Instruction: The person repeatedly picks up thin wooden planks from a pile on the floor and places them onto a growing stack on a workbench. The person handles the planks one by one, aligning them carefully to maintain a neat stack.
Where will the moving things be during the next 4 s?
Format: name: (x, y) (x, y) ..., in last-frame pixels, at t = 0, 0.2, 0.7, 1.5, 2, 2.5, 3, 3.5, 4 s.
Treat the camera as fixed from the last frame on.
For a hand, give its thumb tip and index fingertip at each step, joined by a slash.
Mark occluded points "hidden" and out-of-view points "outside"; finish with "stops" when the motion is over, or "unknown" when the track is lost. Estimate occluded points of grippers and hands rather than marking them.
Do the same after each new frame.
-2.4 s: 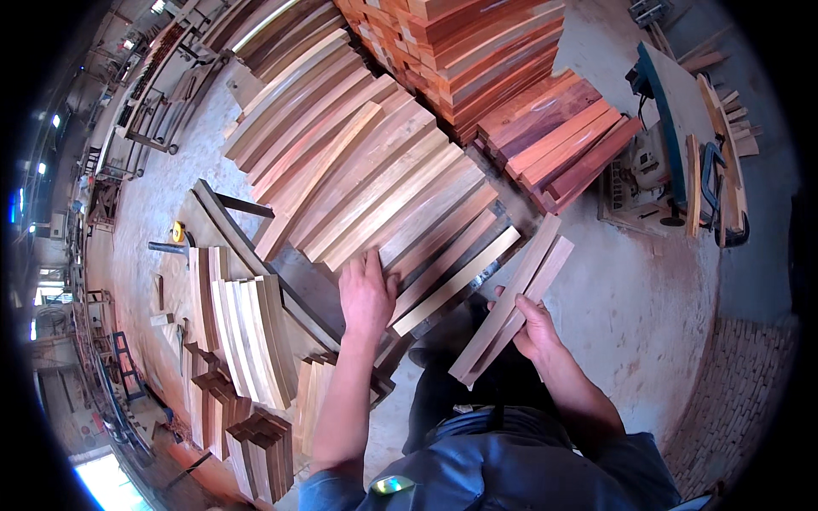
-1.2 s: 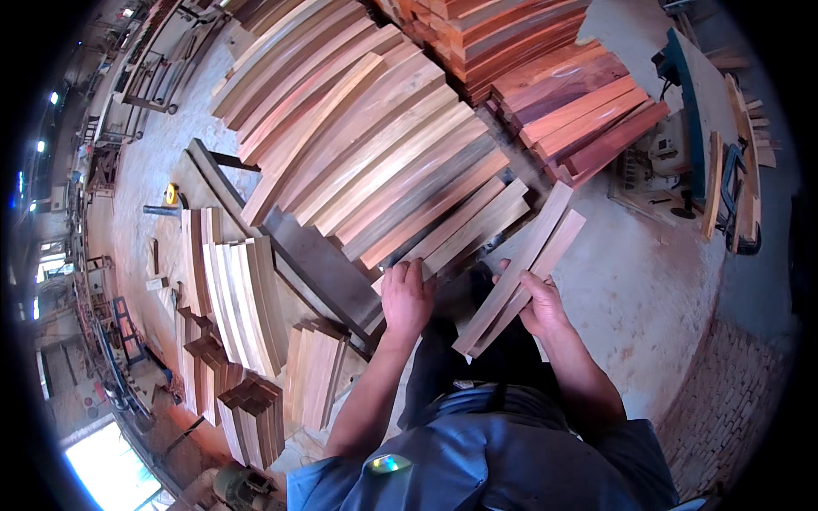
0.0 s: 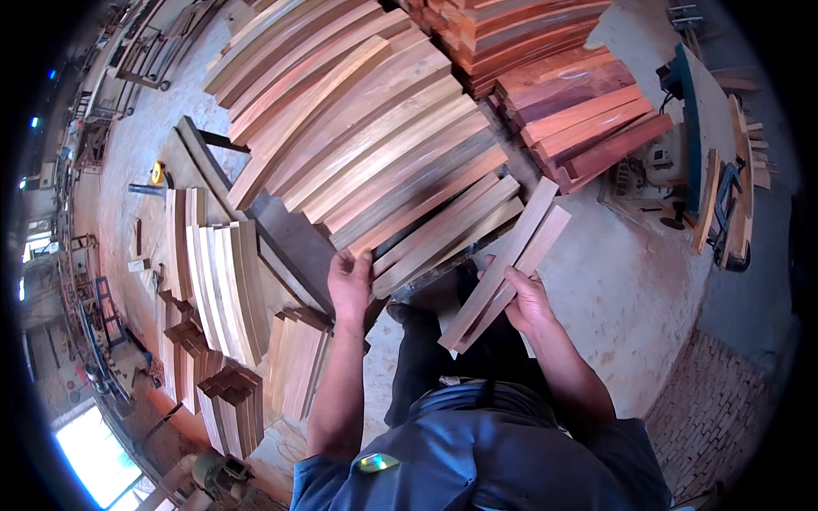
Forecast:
grey-brown wooden plank: (501, 263) (501, 265) (499, 260) (485, 255) (485, 258) (490, 257) (480, 242) (482, 253) (478, 265)
pale pink wooden plank: (518, 276) (518, 276) (516, 272) (502, 268) (502, 269) (505, 270) (494, 258) (491, 270) (484, 284)
orange-red wooden plank: (428, 202) (439, 200) (447, 214) (473, 233) (475, 247) (480, 244) (434, 224) (412, 232) (455, 237)
left hand: (364, 252)/(364, 260) (360, 246)/(362, 255) (343, 260)/(359, 270) (382, 285)/(394, 293) (422, 298)/(423, 293) (428, 311)/(414, 292) (383, 309)/(377, 284) (362, 306)/(355, 281) (394, 299)/(387, 274)
right hand: (507, 268)/(502, 253) (505, 270)/(501, 255) (503, 266)/(499, 251) (494, 253)/(487, 244) (498, 254)/(487, 246) (498, 260)/(495, 248) (486, 246)/(484, 233) (491, 253)/(491, 241) (487, 267)/(482, 258)

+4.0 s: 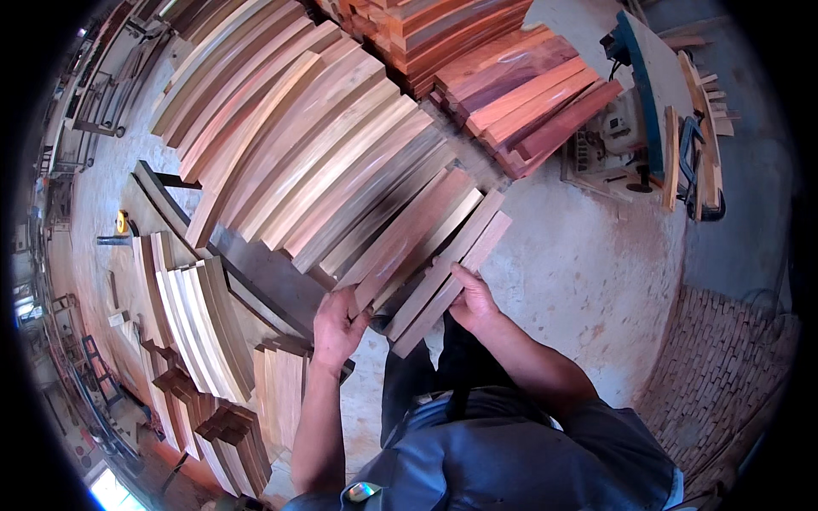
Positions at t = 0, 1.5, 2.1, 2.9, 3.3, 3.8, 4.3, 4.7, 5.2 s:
grey-brown wooden plank: (446, 264) (441, 266) (438, 263) (410, 235) stops
pale pink wooden plank: (455, 282) (450, 282) (450, 279) (441, 245) (438, 232) (437, 232) (452, 202) stops
orange-red wooden plank: (409, 240) (421, 215) (306, 281) (234, 381) (251, 371) (259, 370) (370, 319) (375, 254) (330, 359)
reddish-brown wooden plank: hidden hidden (333, 274) (308, 308) (304, 319) (328, 301) (416, 266) (487, 245) (478, 243)
left hand: (367, 313)/(355, 290) (332, 303)/(324, 295) (324, 366)/(314, 359) (333, 394)/(329, 375) (328, 405)/(319, 388) (341, 393)/(336, 374) (383, 360)/(378, 345) (345, 312)/(330, 301) (365, 306)/(348, 284)
right hand: (455, 265)/(449, 257) (445, 268)/(442, 261) (448, 259)/(446, 253) (441, 213)/(435, 220) (446, 202)/(439, 209) (448, 215)/(452, 226) (408, 285)/(397, 270) (478, 260)/(469, 256) (473, 253)/(464, 251)

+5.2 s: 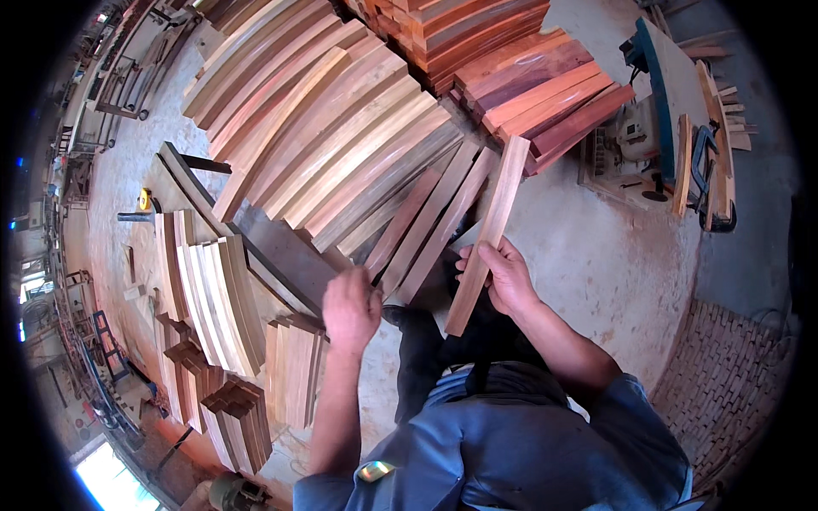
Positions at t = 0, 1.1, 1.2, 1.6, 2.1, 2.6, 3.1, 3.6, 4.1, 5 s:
grey-brown wooden plank: (431, 220) (398, 223) (383, 220) (310, 267) (274, 294) (236, 423) (234, 433) (227, 442) stops
orange-red wooden plank: (403, 224) (403, 224) (403, 224) (403, 224) (403, 224) (403, 224) (403, 224) (403, 224) (403, 224) (447, 197)
reddish-brown wooden plank: (488, 235) (433, 222) (412, 223) (334, 256) (288, 284) (247, 419) (246, 435) (238, 444) stops
left hand: (378, 290)/(364, 267) (375, 319)/(385, 306) (366, 325)/(372, 311) (357, 364)/(340, 347) (331, 392)/(289, 373) (266, 455)/(241, 452) (251, 459)/(230, 451) (186, 500)/(166, 491) (313, 355)/(302, 339) (407, 276)/(386, 259)
right hand: (483, 243)/(475, 242) (426, 235)/(415, 223) (404, 241)/(392, 226) (322, 290)/(313, 271) (278, 296)/(263, 331) (266, 355)/(268, 333) (294, 339)/(296, 331) (319, 324)/(321, 313) (426, 297)/(422, 292) (419, 236)/(410, 234)

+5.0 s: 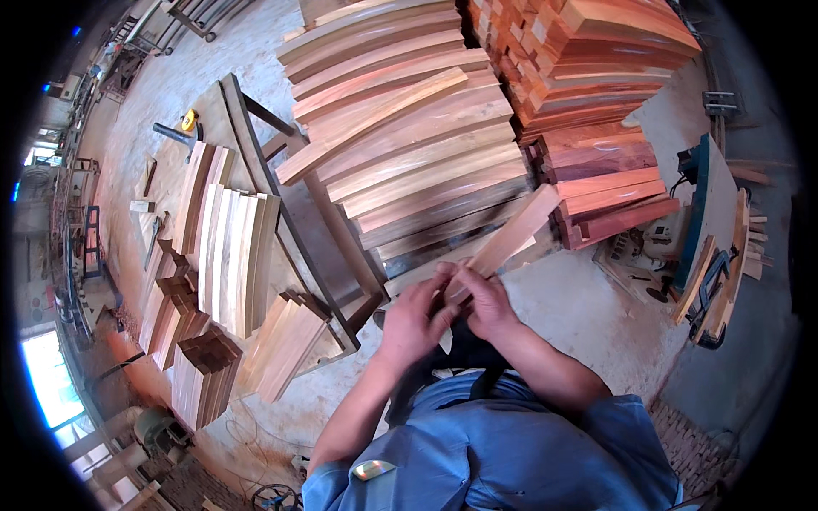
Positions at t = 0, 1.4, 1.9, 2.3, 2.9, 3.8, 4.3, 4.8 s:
orange-red wooden plank: (501, 244) (496, 227) (493, 224) (497, 227) (493, 242) (415, 260) (393, 280) (363, 295)
salmon-tan wooden plank: (440, 193) (440, 193) (447, 196) (430, 208) (416, 217) (375, 277) (367, 289) (340, 312)
left hand: (441, 300)/(426, 278) (394, 226)/(388, 218) (386, 228)/(383, 224) (346, 258)/(344, 237) (323, 279)/(320, 257) (371, 344)/(391, 344) (386, 361)/(390, 344) (373, 370)/(380, 352)
right hand: (465, 268)/(454, 262) (492, 217)/(484, 219) (483, 221)/(478, 222) (481, 228)/(480, 225) (491, 238)/(481, 231) (419, 253)/(389, 245) (393, 264)/(369, 271) (354, 296)/(333, 305)

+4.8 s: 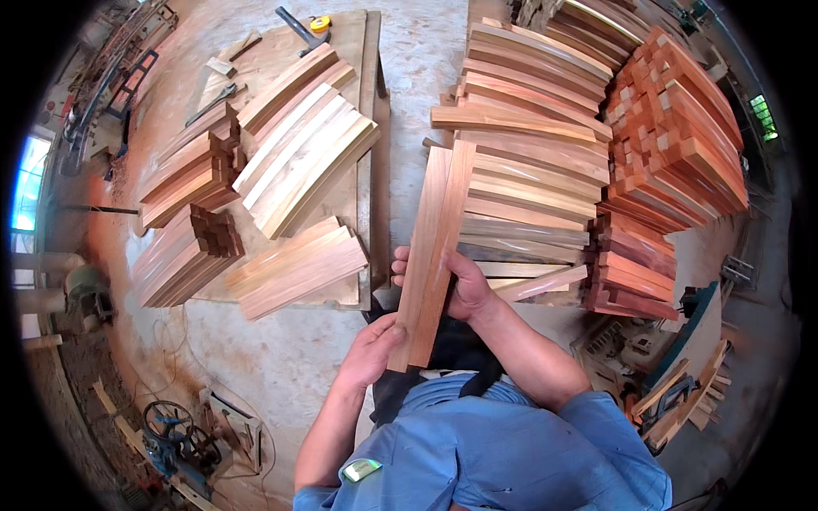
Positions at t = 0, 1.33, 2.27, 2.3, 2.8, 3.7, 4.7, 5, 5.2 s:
pale pink wooden plank: (537, 285) (537, 285) (537, 285) (537, 285) (537, 285) (537, 285) (521, 293) stops
orange-red wooden plank: (442, 253) (312, 267) (298, 262) (298, 262) (305, 257) (302, 255) (296, 269) stops
salmon-tan wooden plank: (421, 255) (305, 255) (292, 248) (292, 248) (298, 243) (296, 240) (284, 249) stops
left hand: (401, 329)/(411, 317) (279, 295)/(272, 264) (283, 284)/(272, 251) (283, 283)/(272, 250) (282, 282)/(274, 251) (276, 283)/(274, 257) (276, 288)/(274, 267) stops
right hand: (447, 247)/(410, 247) (373, 222)/(362, 220) (343, 236)/(361, 211) (341, 237)/(360, 212) (347, 224)/(361, 211) (380, 275)/(388, 266) (532, 277)/(527, 272) (548, 292)/(542, 298) (541, 293)/(535, 303)

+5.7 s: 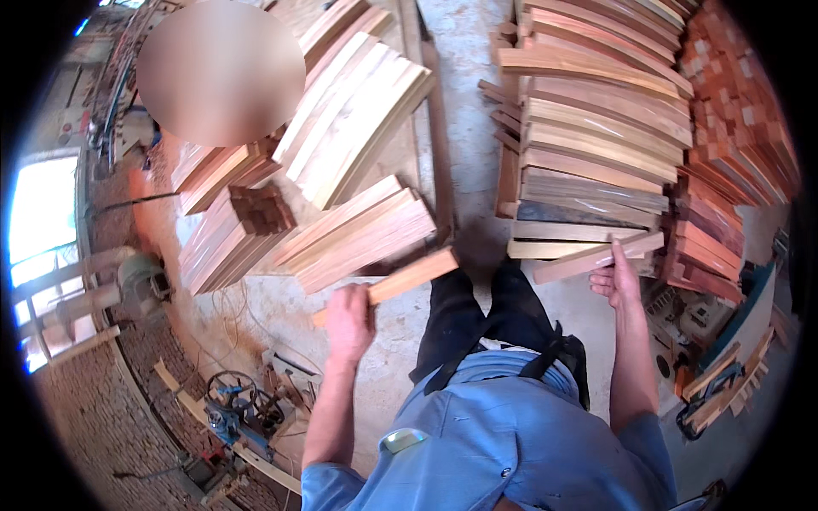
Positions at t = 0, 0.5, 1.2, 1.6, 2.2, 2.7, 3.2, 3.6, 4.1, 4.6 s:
pale pink wooden plank: (598, 258) (588, 267) (402, 240) (407, 245) (559, 282) (582, 277) (622, 291) (632, 311) (636, 319) (641, 317)
orange-red wooden plank: (387, 287) (393, 292) (302, 326) (311, 305) (441, 270) (523, 255) (622, 251) (627, 289) (636, 295) (638, 294)
beige wooden plank: (575, 233) (575, 233) (575, 233) (575, 233) (575, 233) (575, 233) (575, 233) (575, 233) (597, 233) (591, 236)
pale yellow wooden plank: (565, 250) (565, 250) (565, 250) (565, 250) (565, 250) (565, 250) (565, 250) (565, 250) (587, 247) (579, 253)
left hand: (368, 305)/(365, 288) (376, 325)/(367, 311) (320, 344)/(313, 333) (321, 335)/(313, 320) (411, 305)/(414, 288) (490, 283)/(492, 266) (597, 279)/(596, 257) (580, 284)/(588, 251) (541, 255)/(552, 218) (522, 270)/(528, 229)
right hand: (616, 239)/(601, 258) (607, 261)/(589, 257) (412, 240)/(405, 234) (411, 245)/(402, 240) (574, 274)/(566, 268) (596, 272)/(588, 264) (620, 296)/(608, 273) (644, 318)/(634, 293) (642, 319)/(639, 303) (649, 320)/(641, 300)

